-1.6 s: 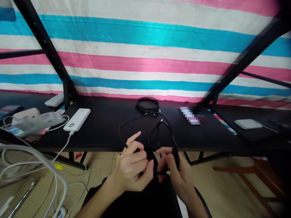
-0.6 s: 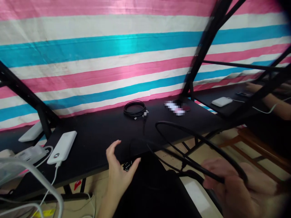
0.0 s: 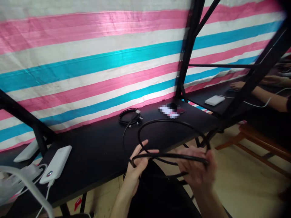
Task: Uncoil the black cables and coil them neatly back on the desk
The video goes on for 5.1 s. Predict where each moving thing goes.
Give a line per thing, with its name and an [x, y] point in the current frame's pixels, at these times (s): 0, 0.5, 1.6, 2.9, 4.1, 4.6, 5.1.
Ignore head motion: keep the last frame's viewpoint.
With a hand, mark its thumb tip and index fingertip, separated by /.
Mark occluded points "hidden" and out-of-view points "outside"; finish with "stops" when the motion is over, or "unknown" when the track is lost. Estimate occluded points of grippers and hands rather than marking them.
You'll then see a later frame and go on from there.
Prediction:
black HDMI cable: [168, 145] [164, 152] [165, 158] [154, 160] [149, 167] [152, 160] [130, 115]
left hand: [145, 154]/[145, 141] [161, 159]/[160, 168] [164, 159]/[156, 165] [127, 159]/[114, 156] [133, 158]/[141, 175] [144, 156]/[139, 164] [123, 113]/[123, 117]
right hand: [207, 148]/[203, 176] [176, 151]/[185, 132] [164, 156]/[162, 153] [190, 159]/[177, 164] [156, 155]/[158, 137] [152, 147]/[162, 155] [134, 110]/[135, 113]

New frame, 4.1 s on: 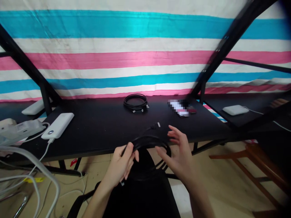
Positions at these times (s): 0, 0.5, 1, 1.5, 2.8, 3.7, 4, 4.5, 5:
black HDMI cable: [148, 154] [152, 149] [137, 99] stops
left hand: [134, 141]/[137, 159] [145, 142]/[137, 149] [131, 95]/[130, 99] unknown
right hand: [158, 146]/[166, 128] [155, 137]/[163, 147] [144, 95]/[143, 99] [147, 96]/[150, 95] [148, 108]/[150, 106] unknown

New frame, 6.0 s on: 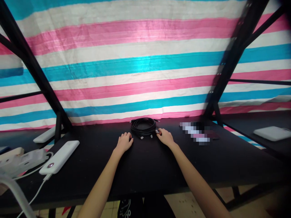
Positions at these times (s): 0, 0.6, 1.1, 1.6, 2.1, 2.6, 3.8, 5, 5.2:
black HDMI cable: [144, 124] [144, 124] [146, 124] [145, 124] [129, 129] hidden [97, 130] [77, 115] [83, 115]
coiled black cable bundle: [144, 131] [144, 131] [147, 130] [146, 130] [130, 135] hidden [98, 136] stops
left hand: [132, 139]/[131, 139] [130, 136]/[130, 138] [140, 134]/[140, 133] [156, 135]/[154, 125] [137, 142]/[136, 134] unknown
right hand: [156, 134]/[158, 133] [156, 133]/[158, 132] [159, 128]/[160, 126] [160, 126]/[160, 126] [161, 127]/[161, 127] [163, 129]/[160, 127] [161, 129]/[158, 128] [160, 131]/[157, 130] [159, 131]/[157, 130]

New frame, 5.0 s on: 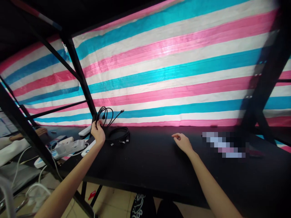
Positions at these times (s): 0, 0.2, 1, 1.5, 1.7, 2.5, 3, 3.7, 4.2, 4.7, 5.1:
black HDMI cable: [105, 117] [109, 117] [122, 145] [131, 163] [141, 168] [143, 178] [145, 184] [155, 162] [161, 165] [164, 170] [176, 185]
left hand: [97, 121]/[101, 122] [99, 120]/[103, 119] [101, 146]/[109, 143] [101, 154]/[110, 155] [91, 153]/[99, 155] unknown
right hand: [175, 138]/[172, 137] [175, 138]/[172, 136] [179, 129]/[166, 134] [183, 177]/[180, 186] [248, 192]/[232, 187] unknown

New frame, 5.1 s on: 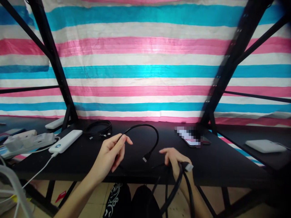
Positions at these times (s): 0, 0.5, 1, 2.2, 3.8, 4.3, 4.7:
black HDMI cable: [155, 167] [158, 178] [148, 161] [127, 168] [137, 165] [138, 160] [141, 157]
left hand: [125, 135]/[130, 144] [164, 195]/[159, 174] [142, 152]/[146, 158] [110, 135]/[117, 145] [35, 131]/[49, 127] unknown
right hand: [166, 150]/[170, 168] [168, 149]/[169, 165] [161, 149]/[162, 141] [156, 153]/[147, 149] unknown

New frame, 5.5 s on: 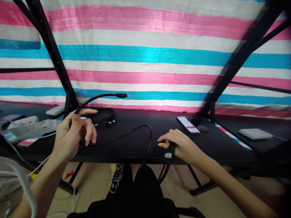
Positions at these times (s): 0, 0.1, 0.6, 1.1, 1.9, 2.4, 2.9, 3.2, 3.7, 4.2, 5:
black HDMI cable: [141, 136] [140, 133] [139, 142] [150, 157] [150, 146] [146, 149] [148, 150] [146, 154] [146, 159] [142, 157] [146, 134]
left hand: [79, 112]/[96, 112] [77, 113]/[95, 115] [84, 113]/[99, 112] [133, 125]/[146, 129] [143, 133]/[139, 148] [147, 140]/[134, 151] [144, 141]/[131, 152] [129, 132]/[125, 152] [130, 145]/[118, 163] [130, 150]/[119, 174] [136, 110]/[126, 127]
right hand: [160, 144]/[159, 140] [160, 141]/[160, 126] [159, 128]/[160, 136] [149, 118]/[153, 122] [163, 136]/[153, 124] [153, 140]/[168, 150] [159, 135]/[176, 148] [159, 138]/[172, 152] [168, 133]/[179, 151] [162, 146]/[160, 137] [160, 110]/[168, 127]

